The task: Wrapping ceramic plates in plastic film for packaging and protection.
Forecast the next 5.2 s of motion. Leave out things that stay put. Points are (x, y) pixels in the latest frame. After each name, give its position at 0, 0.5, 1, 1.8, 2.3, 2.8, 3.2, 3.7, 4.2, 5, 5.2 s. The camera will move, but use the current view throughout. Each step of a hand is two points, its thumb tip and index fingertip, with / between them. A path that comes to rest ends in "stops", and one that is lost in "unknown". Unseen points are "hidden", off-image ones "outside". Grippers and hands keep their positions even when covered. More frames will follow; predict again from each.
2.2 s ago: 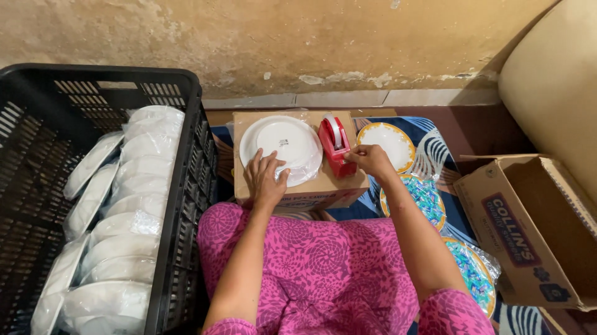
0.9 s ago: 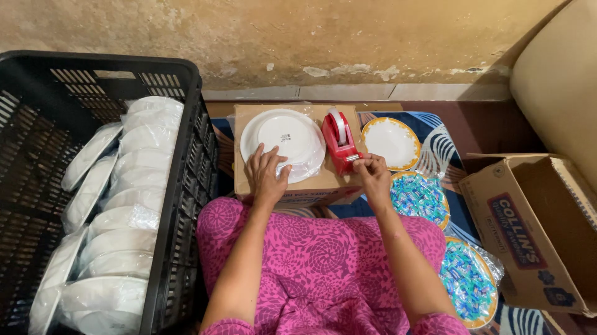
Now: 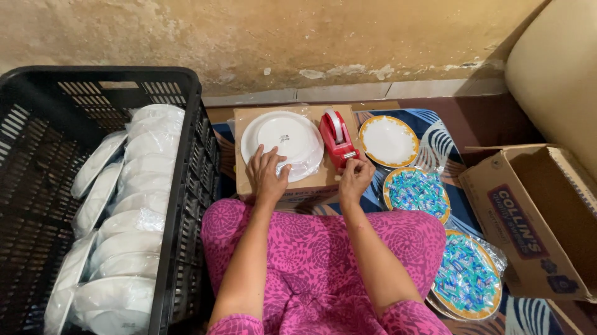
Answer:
right hand: (351, 158)/(352, 165) (321, 167)/(326, 162) (296, 163)/(303, 148) (298, 163)/(292, 162) (291, 166)/(297, 157) (299, 170)/(291, 160) (299, 173)/(291, 162) (298, 174)/(289, 160) (299, 176)/(289, 163) (301, 175)/(293, 159) (316, 174)/(313, 158)

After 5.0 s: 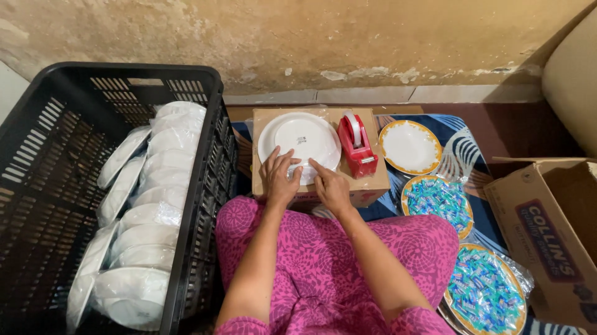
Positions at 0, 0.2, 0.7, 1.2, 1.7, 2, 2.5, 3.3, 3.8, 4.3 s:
white ceramic plate in clear plastic film: (299, 147) (299, 147) (300, 146) (297, 148) (295, 143) (285, 144) (283, 143) (288, 147) (287, 145) (296, 144)
left hand: (302, 169)/(300, 163) (297, 168)/(293, 159) (300, 154)/(278, 140) (284, 149)/(274, 125) (294, 150)/(277, 134) (279, 152)/(270, 131) (286, 152)/(265, 137) (276, 152)/(279, 137) (287, 153)/(274, 137) (284, 153)/(277, 138)
right hand: (317, 176)/(310, 160) (333, 176)/(330, 160) (335, 172)/(333, 160) (341, 163)/(346, 148) (337, 164)/(342, 145) (327, 176)/(324, 154) (326, 174)/(321, 161) (337, 172)/(333, 167) (333, 173)/(329, 170) (335, 177)/(329, 175)

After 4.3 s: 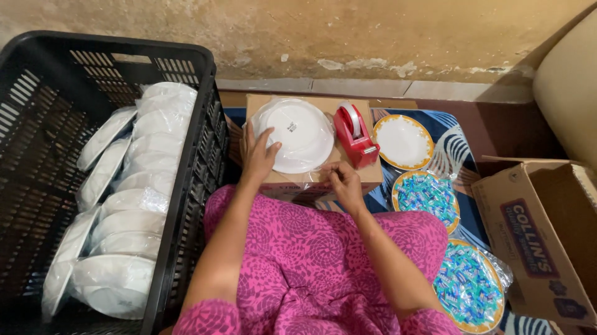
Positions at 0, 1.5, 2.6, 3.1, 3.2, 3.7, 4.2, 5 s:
left hand: (280, 144)/(273, 128) (299, 170)/(292, 169) (298, 158)/(291, 154) stops
right hand: (331, 171)/(325, 168) (308, 166)/(311, 171) (305, 163)/(311, 168) (304, 161)/(311, 167) (305, 159)/(311, 168) (379, 139)/(379, 136) (368, 141)/(371, 140) (375, 141)/(375, 146)

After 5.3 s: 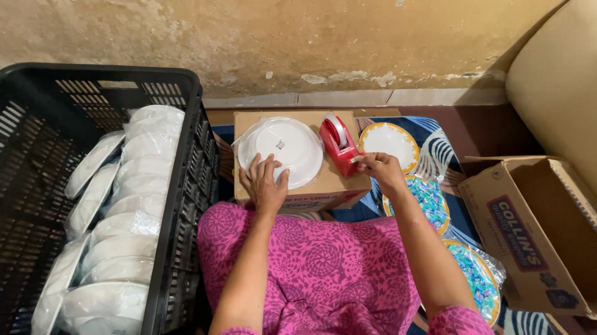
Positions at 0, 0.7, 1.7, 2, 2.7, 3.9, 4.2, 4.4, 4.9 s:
right hand: (359, 157)/(361, 160) (358, 161)/(363, 161) (357, 161)/(360, 167) (360, 161)/(359, 168) (300, 175)/(307, 169) (296, 174)/(291, 171) (291, 172)/(291, 172) (292, 173)/(292, 170) (298, 166)/(295, 171)

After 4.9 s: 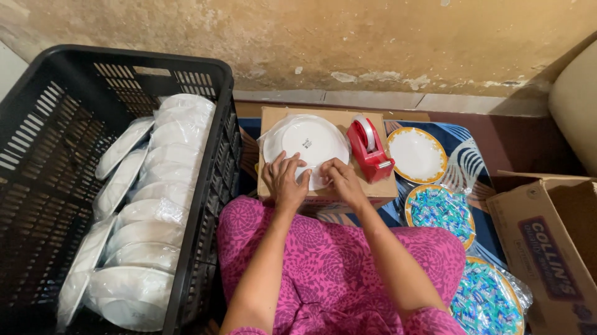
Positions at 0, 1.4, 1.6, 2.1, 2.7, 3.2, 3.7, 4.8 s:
left hand: (311, 171)/(304, 166) (310, 172)/(304, 167) (310, 172)/(304, 168) (310, 173)/(303, 168) (304, 161)/(279, 149) (288, 158)/(277, 134) (289, 150)/(288, 129) (281, 173)/(275, 163)
right hand: (324, 166)/(320, 171) (327, 157)/(323, 147) (334, 170)/(324, 163) (329, 178)/(317, 164) (347, 180)/(337, 169) (360, 188)/(352, 178) (347, 203)/(345, 188) (339, 182)/(335, 177)

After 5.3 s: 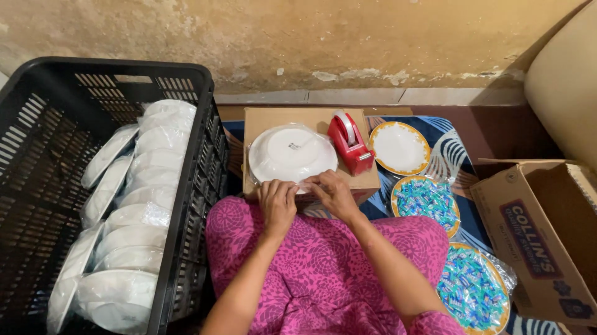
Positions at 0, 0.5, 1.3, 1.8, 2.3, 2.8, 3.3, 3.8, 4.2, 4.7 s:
left hand: (299, 187)/(296, 188) (297, 188)/(295, 189) (303, 175)/(295, 171) stops
right hand: (308, 186)/(307, 182) (308, 182)/(310, 183) (307, 177)/(314, 179) (368, 142)/(370, 136) (363, 151)/(365, 151) (368, 150)/(371, 154) (370, 159)/(370, 161) (371, 164)/(367, 166) (371, 162)/(369, 164) (370, 166)/(369, 171)

